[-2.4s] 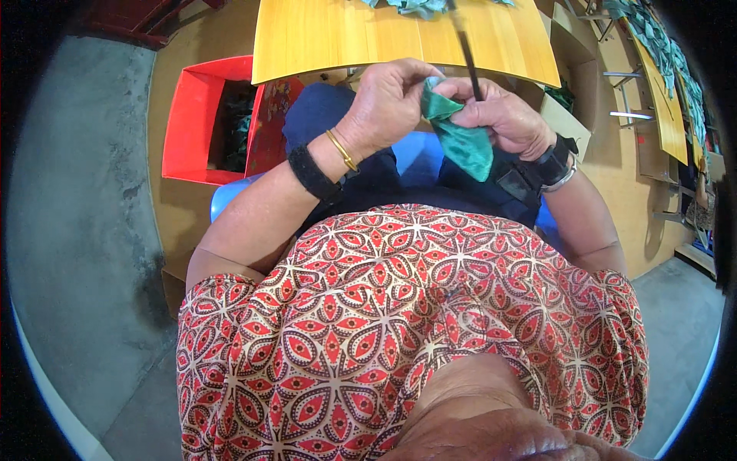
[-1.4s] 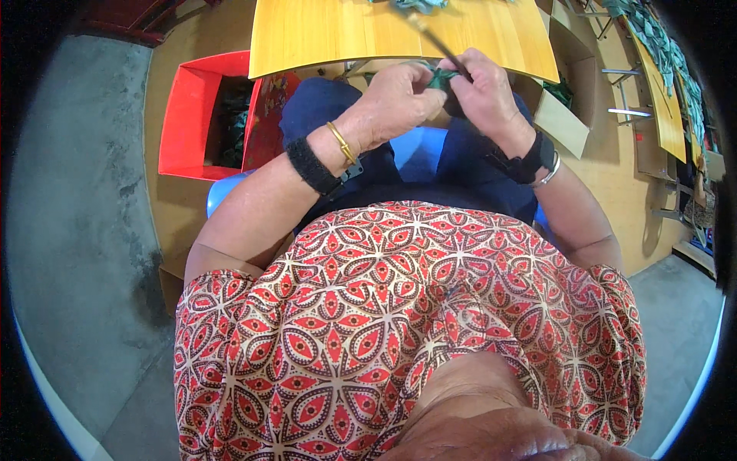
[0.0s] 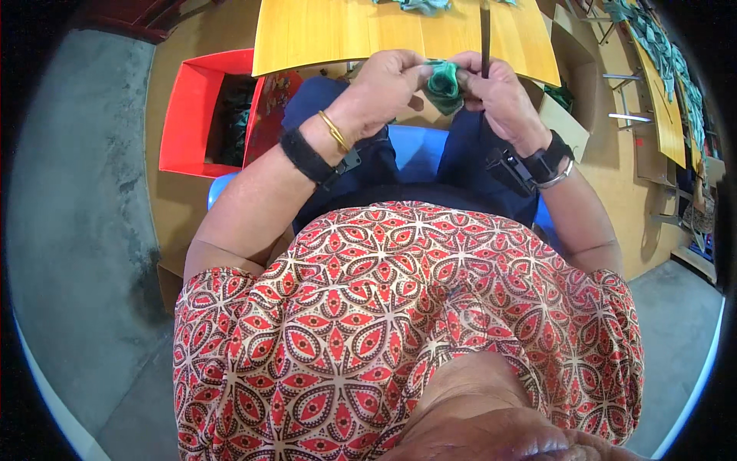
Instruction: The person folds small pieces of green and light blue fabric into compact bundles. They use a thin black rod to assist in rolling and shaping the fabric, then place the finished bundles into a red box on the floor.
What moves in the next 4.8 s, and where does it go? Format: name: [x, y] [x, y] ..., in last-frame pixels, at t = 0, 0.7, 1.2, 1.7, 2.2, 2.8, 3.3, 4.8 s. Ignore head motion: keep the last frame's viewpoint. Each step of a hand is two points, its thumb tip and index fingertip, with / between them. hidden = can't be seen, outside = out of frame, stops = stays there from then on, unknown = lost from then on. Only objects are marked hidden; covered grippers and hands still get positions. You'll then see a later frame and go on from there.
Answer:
green velvet fabric piece: [444, 84] [444, 90] [449, 97] [435, 90] [431, 82] [430, 88] [441, 87] [445, 71]
thin black rod: [485, 43] [479, 46] [479, 38] [490, 37] [456, 48] [453, 52] [469, 50] [474, 41]
left hand: [431, 69]/[438, 77] [435, 63]/[444, 75] [447, 81]/[453, 84] [422, 60]/[440, 71] [425, 70]/[436, 79] [431, 73]/[441, 81] [429, 64]/[457, 76] [443, 84]/[442, 79]
right hand: [455, 72]/[445, 68] [464, 76]/[461, 85] [455, 66]/[449, 76] [457, 55]/[455, 68] [451, 82]/[452, 84] [450, 88]/[445, 88] [452, 74]/[447, 72] [466, 70]/[467, 70]

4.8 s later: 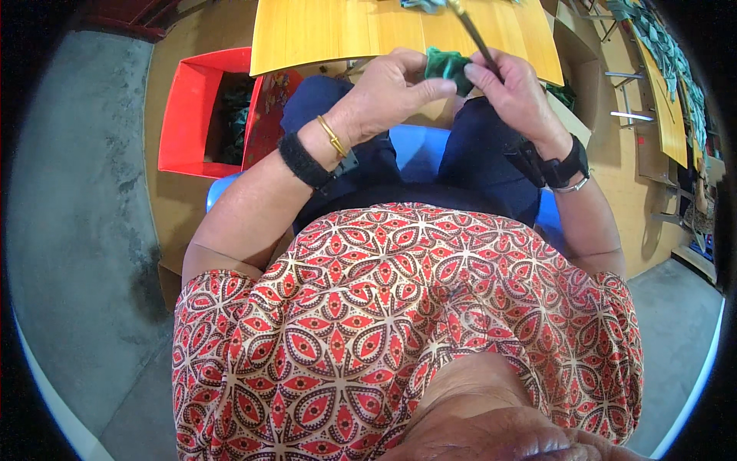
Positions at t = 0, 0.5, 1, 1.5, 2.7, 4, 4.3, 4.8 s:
green velvet fabric piece: [447, 69] [463, 64] [450, 47] [415, 42] [363, 43] [432, 59] [439, 58] [432, 51]
thin black rod: [477, 39] [529, 28] [551, 23] [527, 30] [421, 71] [453, 99] hidden hidden
left hand: [446, 82]/[444, 78] [433, 88]/[432, 63] [400, 66]/[401, 41] [322, 12]/[369, 17] [322, 11]/[351, 4] [431, 57]/[439, 38] [432, 69]/[433, 60] [427, 53]/[429, 50]
right hand: [469, 68]/[470, 68] [512, 37]/[504, 47] [528, 31]/[516, 33] [494, 53]/[483, 59] [454, 98]/[444, 86] [456, 105]/[446, 96] [464, 99]/[457, 89] [462, 96]/[448, 109]

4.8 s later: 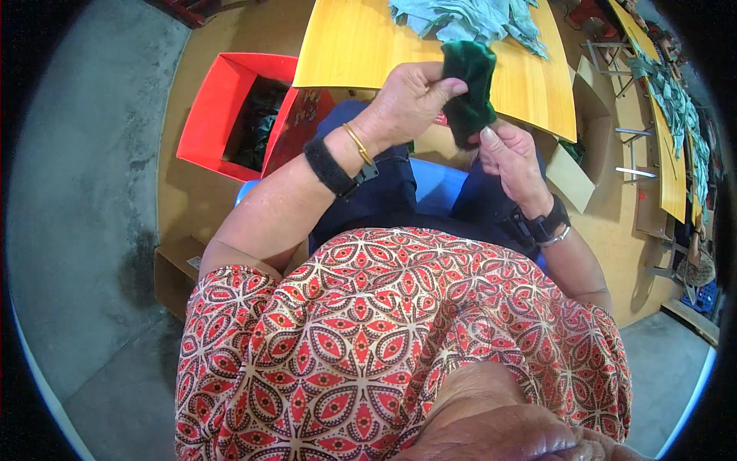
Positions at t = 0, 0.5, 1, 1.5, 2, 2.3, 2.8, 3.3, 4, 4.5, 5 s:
green velvet fabric piece: [470, 89] [474, 98] [471, 99] [475, 93] [469, 99] [472, 108] [468, 109] [461, 99] [467, 103] [488, 71] [489, 90]
left hand: [466, 89]/[467, 87] [460, 74]/[469, 64] [455, 79]/[462, 79] [449, 77]/[451, 71] [461, 72]/[463, 70] [472, 84]/[473, 81] [478, 87]/[481, 89] [460, 61]/[471, 71] [473, 79]/[480, 104] [477, 58]/[463, 74] [478, 88]/[469, 94]
right hand: [488, 133]/[474, 143] [487, 137]/[475, 137] [488, 133]/[481, 123] [490, 135]/[481, 128] [490, 136]/[483, 126] [484, 141]/[476, 132] [479, 139]/[465, 132] [482, 135]/[474, 131] [484, 140]/[473, 136] [499, 118]/[493, 121] [499, 129]/[494, 122]

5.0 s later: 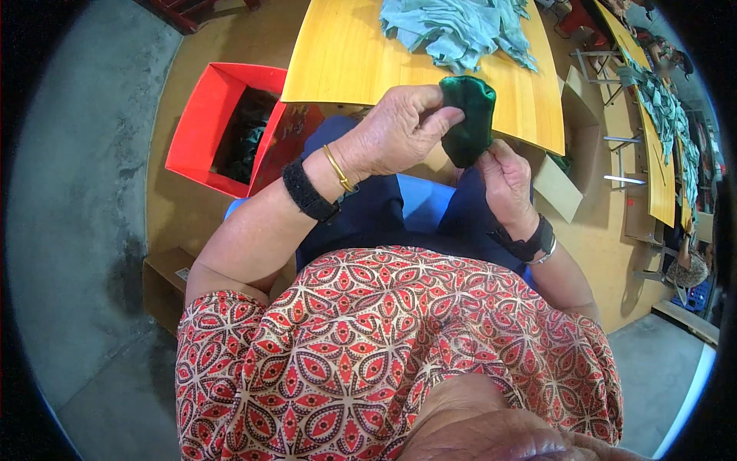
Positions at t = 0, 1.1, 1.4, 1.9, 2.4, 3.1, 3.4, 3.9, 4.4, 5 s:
green velvet fabric piece: [470, 119] [461, 127] [460, 118] [461, 136] [460, 142] [469, 143] [468, 146] [460, 130] [463, 141] [455, 121]
left hand: [458, 117]/[449, 123] [450, 112]/[439, 128] [455, 96]/[459, 84] [464, 112]/[449, 114] [462, 114]/[446, 125] [469, 124]/[457, 127] [471, 134]/[461, 147] [451, 96]/[458, 105] [466, 116]/[458, 139] [443, 91]/[438, 85]
right hand: [481, 154]/[475, 147] [486, 149]/[473, 165] [485, 146]/[472, 160] [481, 160]/[469, 154] [477, 164]/[467, 182] [486, 160]/[476, 143] [483, 161]/[472, 146] [482, 150]/[472, 158] [482, 156]/[474, 150] [479, 152]/[476, 158]

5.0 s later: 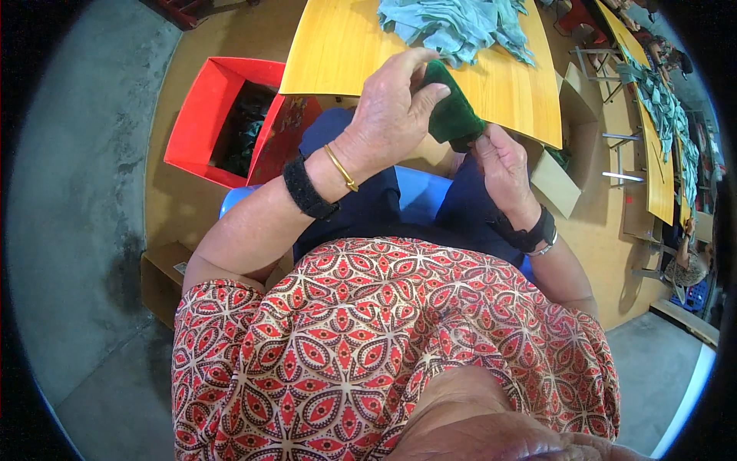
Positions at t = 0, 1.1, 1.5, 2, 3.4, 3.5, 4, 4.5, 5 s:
green velvet fabric piece: [454, 108] [460, 163] [451, 149] [446, 90] [465, 124] [466, 122] [447, 107] [457, 111] [458, 115]
thin black rod: hidden hidden hidden [457, 125] hidden hidden [473, 136] hidden hidden
left hand: [442, 79]/[437, 74] [469, 119]/[464, 147] [454, 91]/[454, 120] [453, 108]/[445, 118] [458, 127]/[467, 124] [460, 126]/[470, 119] [427, 76]/[426, 82] [449, 96]/[449, 92] [454, 117]/[460, 109]
right hand: [478, 141]/[475, 146] [466, 167]/[452, 165] [470, 152]/[449, 152] [466, 139]/[467, 161] [482, 144]/[463, 158] [484, 144]/[463, 148] [478, 143]/[466, 154] stops

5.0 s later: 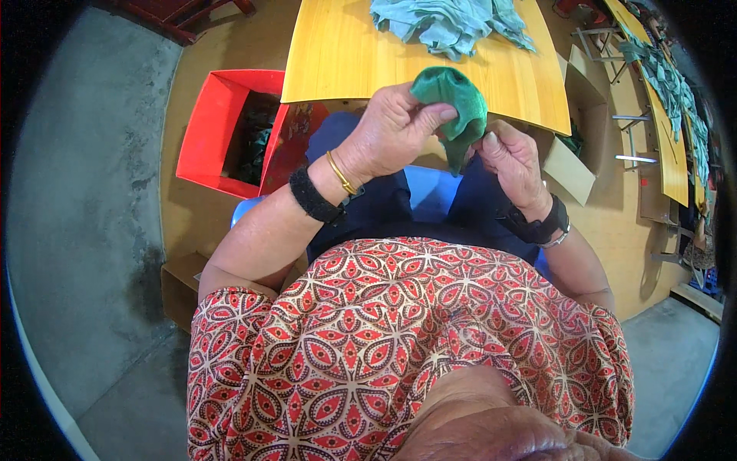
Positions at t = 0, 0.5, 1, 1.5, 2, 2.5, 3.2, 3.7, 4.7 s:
green velvet fabric piece: [458, 109] [458, 96] [454, 113] [463, 106] [459, 119] [462, 115] [456, 120] [460, 121] [442, 129]
left hand: [454, 112]/[459, 103] [452, 103]/[455, 77] [437, 91]/[438, 93] [450, 99]/[455, 91] [452, 103]/[449, 101] [462, 104]/[461, 105] [456, 103]/[459, 106] [466, 117]/[455, 115] [459, 112]/[460, 143]
right hand: [487, 135]/[475, 145] [486, 132]/[472, 135] [489, 134]/[477, 152] [498, 121]/[486, 143] [487, 133]/[478, 134] [489, 129]/[477, 136] [480, 139]/[480, 144] [483, 136]/[467, 146] [458, 159]/[459, 172]

